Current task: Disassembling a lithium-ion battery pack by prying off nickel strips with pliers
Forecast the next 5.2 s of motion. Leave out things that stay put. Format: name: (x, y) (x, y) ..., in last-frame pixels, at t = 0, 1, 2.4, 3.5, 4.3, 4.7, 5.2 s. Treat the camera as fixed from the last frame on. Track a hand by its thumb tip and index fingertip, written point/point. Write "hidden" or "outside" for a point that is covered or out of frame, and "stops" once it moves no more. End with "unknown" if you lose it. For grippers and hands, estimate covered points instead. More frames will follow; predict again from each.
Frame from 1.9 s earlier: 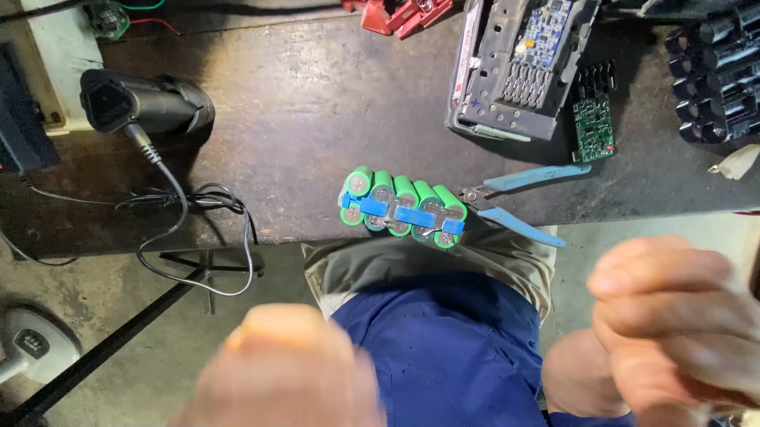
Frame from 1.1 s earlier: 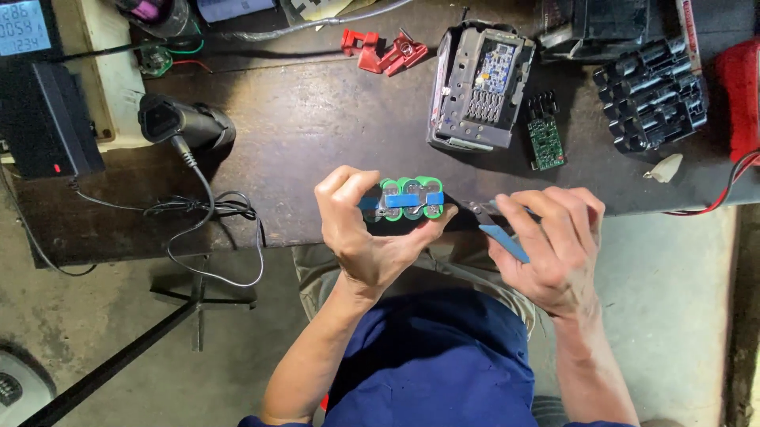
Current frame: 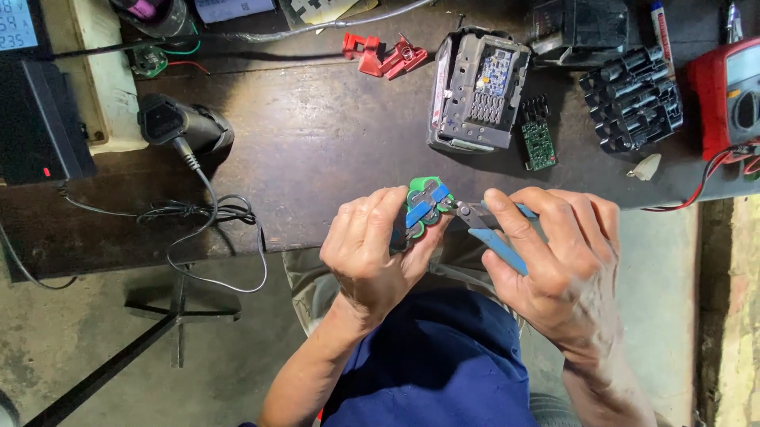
green battery cell pack: (414, 215) (420, 214) (415, 207) (391, 206) (410, 203) stops
blue-handled cutting pliers: (490, 224) (489, 223) (505, 223) (627, 214) (502, 219) (502, 215) (491, 217)
left hand: (442, 211)/(402, 191) (441, 216)/(409, 194) (446, 200)/(412, 189) (434, 216)/(404, 174) (465, 219)/(416, 184) (468, 224)/(422, 186) (463, 219)/(420, 182)
right hand: (498, 245)/(491, 196) (497, 243)/(493, 193) (486, 227)/(486, 203) (619, 236)/(652, 194) (505, 211)/(496, 184) (534, 209)/(495, 181) (512, 221)/(491, 194)

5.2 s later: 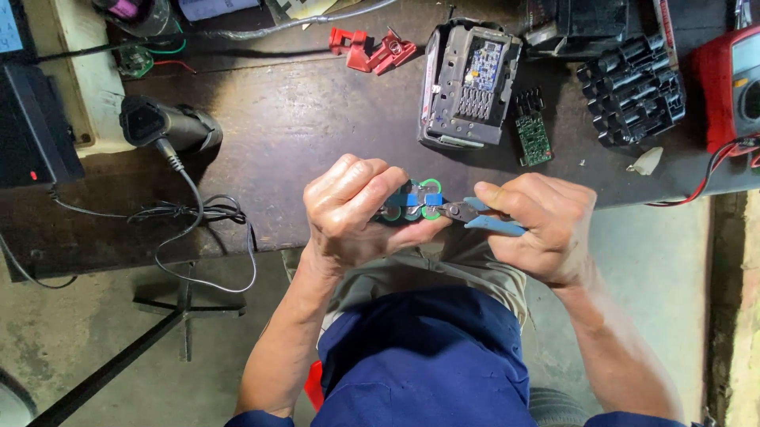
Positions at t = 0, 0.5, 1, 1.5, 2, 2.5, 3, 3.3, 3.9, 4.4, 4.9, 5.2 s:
green battery cell pack: (397, 202) (399, 203) (398, 203) (395, 198) (404, 204) (410, 204) (415, 210) stops
blue-handled cutting pliers: (481, 215) (480, 226) (565, 231) (606, 205) (521, 227) (487, 223) (481, 240) (487, 234) (505, 223) (490, 224) (491, 222) (490, 211)
right hand: (503, 219)/(481, 192) (469, 227)/(477, 204) (544, 230)/(561, 210) (596, 223)/(639, 184) (518, 230)/(535, 201) (496, 230)/(495, 197) (492, 237)/(500, 234) (508, 232)/(500, 221) (531, 218)/(520, 197) (511, 224)/(501, 201) (542, 229)/(511, 205) (514, 199)/(500, 189)

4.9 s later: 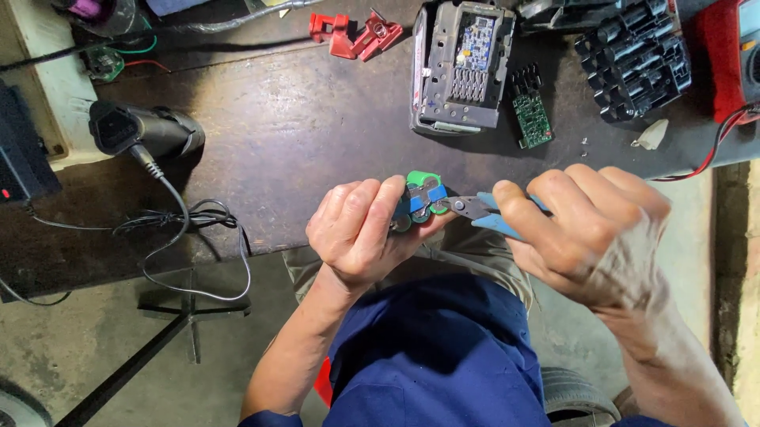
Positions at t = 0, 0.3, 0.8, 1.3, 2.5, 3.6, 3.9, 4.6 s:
green battery cell pack: (410, 203) (408, 202) (406, 201) (409, 201) (402, 195) (397, 201) (389, 203) (403, 212)
blue-handled cutting pliers: (489, 211) (488, 200) (488, 200) (483, 198) (605, 168) (615, 178) (554, 194) (493, 223)
left hand: (448, 210)/(399, 180) (450, 211)/(400, 183) (442, 202)/(397, 181) (450, 211)/(400, 179) (453, 213)/(402, 169) (364, 202)/(369, 214) (318, 135)/(347, 174) (426, 210)/(389, 194)
right hand: (543, 216)/(510, 193) (512, 186)/(496, 176) (495, 184)/(498, 169) (491, 151)/(525, 193) (610, 175)/(615, 155) (603, 181)/(634, 150) (536, 197)/(566, 162) (499, 235)/(503, 193)

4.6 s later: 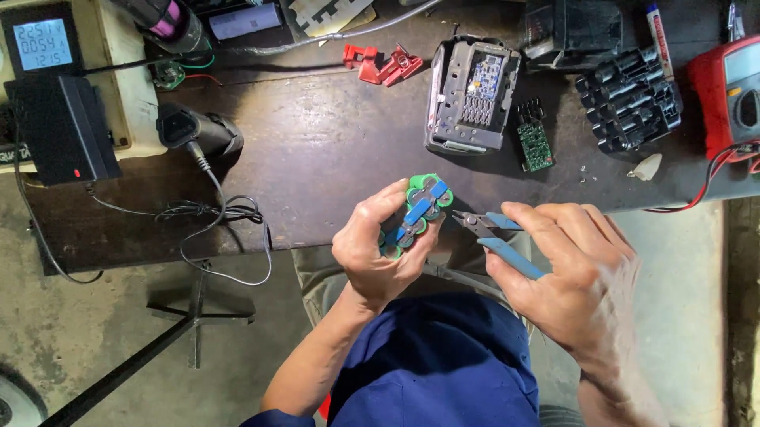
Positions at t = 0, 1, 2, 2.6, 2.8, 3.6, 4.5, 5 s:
green battery cell pack: (414, 216) (405, 201) stops
blue-handled cutting pliers: (495, 232) (483, 201) (473, 201) (476, 198) (480, 203) (476, 204) (481, 207) (472, 202)
left hand: (435, 217)/(403, 198) (425, 214)/(409, 180) (421, 215)/(410, 180) (421, 216)/(408, 179) (422, 219)/(413, 183) (426, 223)/(409, 181) (431, 224)/(411, 188) (430, 216)/(409, 180)
right hand: (501, 245)/(506, 205) (484, 197)/(483, 172) (504, 190)/(471, 171) (486, 204)/(477, 180) (499, 217)/(478, 188) (491, 216)/(491, 175) (512, 204)/(492, 183) (509, 180)/(487, 177)

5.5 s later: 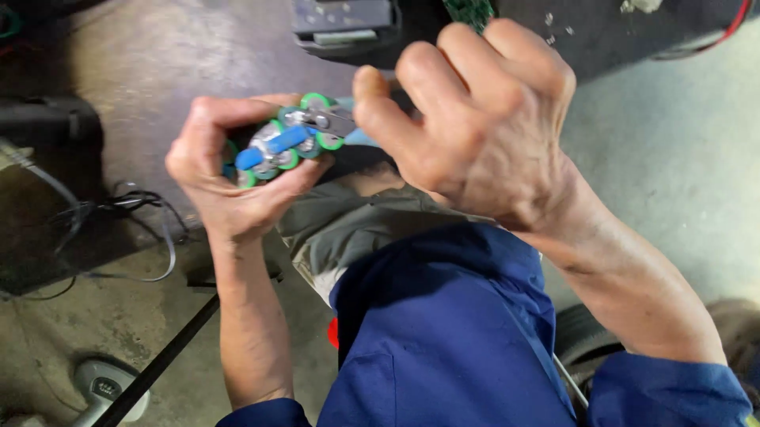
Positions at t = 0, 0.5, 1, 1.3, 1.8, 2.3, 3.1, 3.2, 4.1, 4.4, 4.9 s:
green battery cell pack: (283, 142) (280, 147) (281, 144) (283, 142) (279, 143) (288, 146) (293, 154) (292, 153) (293, 156) (293, 155) (291, 147)
blue-handled cutting pliers: (351, 121) (360, 124) (355, 123) (350, 125) (357, 124) (384, 129) (392, 128) (392, 130) (364, 138) (341, 143) (320, 136)
left hand: (331, 154)/(272, 111) (321, 160)/(250, 110) (322, 150)/(273, 113) (324, 157)/(275, 112) (314, 158)/(276, 114) (318, 165)/(278, 120) (317, 169)/(280, 125) (319, 168)/(281, 125) (320, 161)/(269, 130) (319, 156)/(267, 132) (324, 161)/(271, 142)
right hand: (383, 58)/(377, 89) (406, 99)/(376, 84) (410, 73)/(378, 87) (375, 77)/(375, 87) (375, 109)/(372, 86) (382, 122)/(381, 104) (406, 149)/(393, 95) (414, 148)/(396, 98) (396, 156)/(360, 94) (370, 134)/(336, 99) (337, 109)/(337, 99)

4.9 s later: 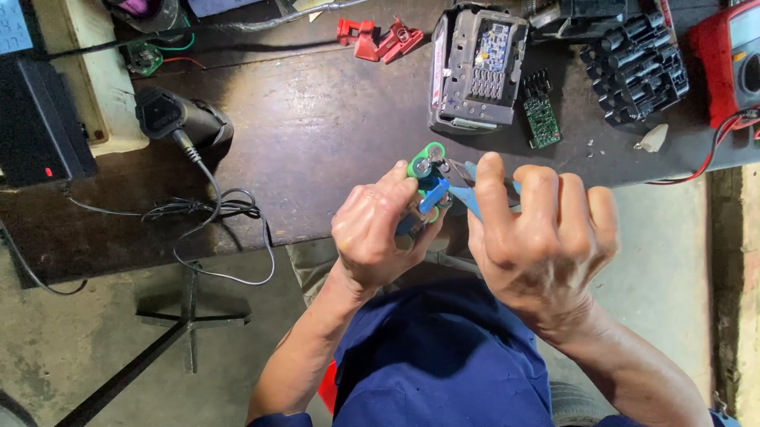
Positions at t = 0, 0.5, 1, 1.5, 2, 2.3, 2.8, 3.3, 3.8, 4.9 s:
blue-handled cutting pliers: (469, 186) (474, 188) (474, 193) (483, 192) (480, 177) (481, 180) (473, 182) (486, 179) (490, 183) (573, 200)
left hand: (441, 205)/(413, 183) (436, 207)/(421, 159) (428, 204)/(423, 165) (431, 204)/(425, 171) (445, 194)/(432, 140) (437, 193)/(434, 146) stops
right hand: (494, 171)/(491, 164) (497, 195)/(494, 165) (505, 192)/(499, 172) (490, 201)/(485, 186) (491, 191)/(493, 167) (502, 178)/(502, 160) (495, 188)/(506, 192) (480, 189)/(489, 187) (474, 195)/(484, 197) (548, 195)/(564, 189)

